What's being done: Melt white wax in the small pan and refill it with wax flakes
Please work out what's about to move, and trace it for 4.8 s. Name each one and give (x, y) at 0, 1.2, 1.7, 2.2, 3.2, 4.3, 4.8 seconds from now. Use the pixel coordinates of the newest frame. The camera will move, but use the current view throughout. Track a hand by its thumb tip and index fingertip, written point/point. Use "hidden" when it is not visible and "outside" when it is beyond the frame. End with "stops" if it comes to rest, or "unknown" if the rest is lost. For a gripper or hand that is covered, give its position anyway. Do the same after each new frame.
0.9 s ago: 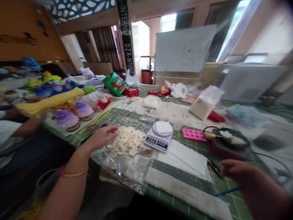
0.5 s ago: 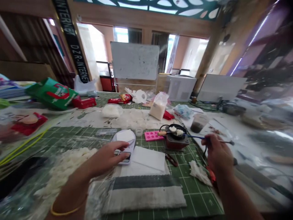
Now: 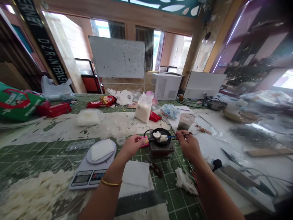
thin blue stirring stick: (179, 135) (178, 133) (177, 134) (178, 137) (177, 139) (169, 133) (166, 131)
gray striped cloth: (140, 207) (140, 207) (135, 218) outside outside hidden hidden
left hand: (146, 138)/(143, 140) (138, 139)/(136, 144) (123, 213)/(127, 196) outside outside (148, 145)/(148, 145) (148, 138)/(144, 143)
right hand: (178, 131)/(176, 137) (175, 131)/(176, 137) (174, 134)/(174, 138) (175, 135)/(175, 140) (172, 138)/(173, 142) (168, 131)/(168, 135) (166, 130)/(165, 133)

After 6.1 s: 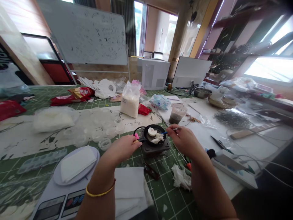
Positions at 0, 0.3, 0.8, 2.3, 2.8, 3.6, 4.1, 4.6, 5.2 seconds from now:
thin blue stirring stick: (171, 131) (171, 132) (167, 135) (168, 132) (170, 130) (169, 130) (171, 129) (170, 133) (176, 138)
right hand: (170, 129)/(169, 134) (169, 130)/(168, 135) (166, 131)/(164, 136) (165, 130)/(164, 135) (168, 129)/(166, 131) (166, 129)/(164, 130) (169, 125)/(169, 131) (169, 132)/(167, 132) (178, 136)/(174, 138)

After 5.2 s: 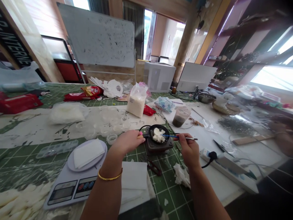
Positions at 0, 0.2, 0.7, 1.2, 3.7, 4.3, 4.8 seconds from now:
left hand: (143, 138)/(138, 143) (144, 138)/(139, 143) (144, 138)/(139, 143) (145, 138)/(138, 143) (94, 142)/(93, 140) (33, 173)/(23, 171) (145, 133)/(140, 134)

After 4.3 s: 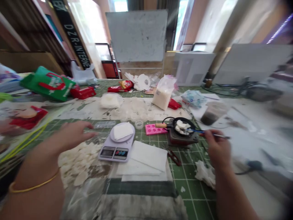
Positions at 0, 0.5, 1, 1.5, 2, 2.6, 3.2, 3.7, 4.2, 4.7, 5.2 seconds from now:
thin blue stirring stick: (210, 133) (208, 132) (205, 133) (204, 136) (208, 132) (196, 136) (192, 139) (202, 139) (196, 134) (191, 131) (191, 131)
left hand: (97, 132)/(93, 130) (170, 122)/(164, 122) (169, 125)/(165, 128) (170, 128)/(165, 128) (169, 127)/(164, 129) (168, 127)/(164, 129) (169, 127)/(165, 130) (168, 125)/(165, 123) (194, 137)/(205, 132) (194, 131)/(196, 130) (194, 131)/(197, 131)
right hand: (207, 131)/(206, 132) (206, 130)/(202, 130) (203, 132)/(200, 131) (203, 134)/(199, 137) (209, 131)/(205, 132) (194, 135)/(193, 135) (190, 142)/(188, 134) (201, 143)/(198, 135) (201, 144)/(198, 137) (248, 161)/(260, 165) (256, 166)/(254, 165)

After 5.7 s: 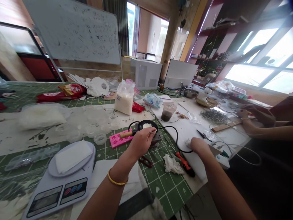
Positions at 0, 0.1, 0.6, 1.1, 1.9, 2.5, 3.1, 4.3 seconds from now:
thin blue stirring stick: (152, 131) (152, 131) (152, 132) (154, 127) (156, 120) (158, 120) (157, 121) (156, 122)
left hand: (155, 132)/(157, 130) (155, 131)/(158, 130) (155, 133)/(158, 130) (156, 135)/(158, 137) (132, 132)/(130, 135) (132, 132)/(131, 137) stops
right hand: (194, 143)/(192, 144) (195, 143)/(195, 142) (194, 142)/(196, 143) (151, 141)/(149, 131) (155, 117)/(154, 122) (155, 119)/(153, 125) (154, 120)/(155, 128) (154, 120)/(155, 128)

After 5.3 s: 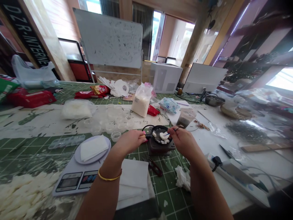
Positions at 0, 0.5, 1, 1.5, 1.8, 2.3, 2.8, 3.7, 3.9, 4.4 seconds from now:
white folded paper towel: (134, 174) (134, 174) (134, 174) (134, 174) (134, 174) (130, 173) (125, 184) (130, 184) (130, 186) (132, 188)
left hand: (147, 137)/(144, 142) (146, 137)/(143, 142) (146, 137)/(143, 143) (147, 138)/(143, 143) (139, 129)/(136, 124) (119, 182)/(122, 179) (116, 197)/(119, 194) (116, 198)/(121, 195) (114, 203)/(120, 196) (113, 205)/(120, 203)

